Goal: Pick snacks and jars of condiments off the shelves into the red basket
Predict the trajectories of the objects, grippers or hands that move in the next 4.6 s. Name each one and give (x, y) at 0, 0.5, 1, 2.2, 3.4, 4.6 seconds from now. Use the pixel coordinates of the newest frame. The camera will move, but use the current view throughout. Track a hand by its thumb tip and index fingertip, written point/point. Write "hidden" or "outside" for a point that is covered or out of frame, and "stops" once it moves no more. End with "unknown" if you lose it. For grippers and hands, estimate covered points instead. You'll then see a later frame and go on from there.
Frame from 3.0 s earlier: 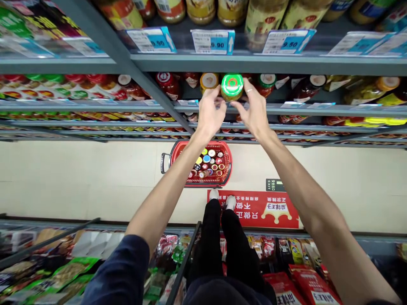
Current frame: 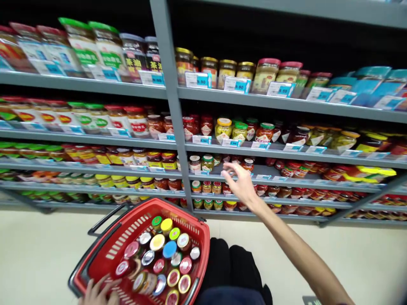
yellow-lidded jar: (223, 130) (222, 129) (219, 125) (156, 287) (152, 290) hidden
green-lidded jar of pickles: (156, 224) (156, 224) (156, 224) (156, 224) (152, 214) (222, 119)
right hand: (224, 166)/(223, 161) (218, 126)/(226, 123) (214, 122)/(220, 117) (158, 299)/(155, 280) (151, 219)/(149, 212) (223, 124)/(225, 106)

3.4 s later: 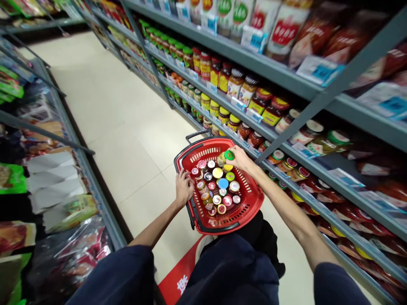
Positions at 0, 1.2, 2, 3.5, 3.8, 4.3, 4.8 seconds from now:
green-lidded jar of pickles: (228, 157) outside outside outside outside outside outside
left hand: (192, 184)/(194, 185) outside outside outside outside outside outside
right hand: (226, 160)/(227, 153) outside outside outside outside outside outside

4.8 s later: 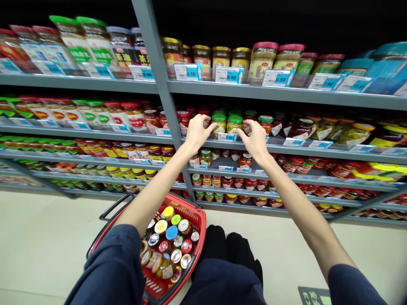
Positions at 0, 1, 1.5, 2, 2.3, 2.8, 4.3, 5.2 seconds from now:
pink-labelled jar with white and gold lid: (184, 227) (184, 227) (182, 230) (178, 222) (193, 200) hidden hidden outside
left hand: (216, 127)/(212, 124) (154, 233)/(157, 230) (190, 231)/(188, 225) (189, 227)/(188, 215) (158, 181)/(208, 146) unknown
right hand: (236, 131)/(240, 125) (256, 263)/(256, 259) outside (277, 295)/(275, 291) (241, 214)/(225, 187) unknown

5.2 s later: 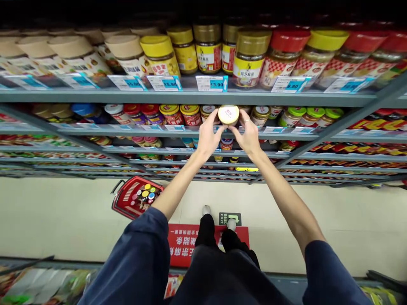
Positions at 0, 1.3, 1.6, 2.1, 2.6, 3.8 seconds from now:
left hand: (231, 123)/(224, 109) (207, 133)/(209, 126) (209, 129)/(211, 126) (210, 128)/(211, 126) (211, 127)/(211, 126) (212, 120)/(216, 115)
right hand: (229, 127)/(236, 108) (230, 124)/(232, 121) (227, 129)/(227, 127) (226, 127)/(226, 126) (225, 128)/(224, 128) (229, 117)/(235, 107)

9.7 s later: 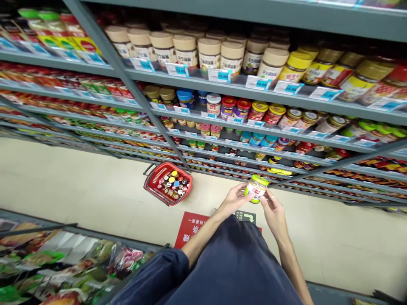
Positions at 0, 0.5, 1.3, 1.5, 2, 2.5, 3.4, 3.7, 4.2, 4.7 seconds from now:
white-labelled jar with lime lid: (256, 189) (239, 181) (308, 191) (321, 193) (311, 188) (314, 184) (370, 156) (367, 138) (362, 131) (350, 130)
left hand: (256, 196)/(253, 187) (235, 185)/(236, 179) (313, 196)/(302, 188) (329, 199)/(315, 191) (321, 194)/(307, 186) (320, 189)/(307, 182) (374, 167)/(353, 153) (368, 146)/(358, 134) (362, 136)/(354, 126) (347, 135)/(345, 130)
right hand: (261, 196)/(263, 187) (241, 187)/(244, 177) (315, 198)/(308, 186) (330, 200)/(321, 187) (322, 194)/(309, 181) (325, 188)/(312, 178) (379, 166)/(369, 153) (369, 148)/(372, 135) (362, 139)/(369, 126) (351, 138)/(352, 127)

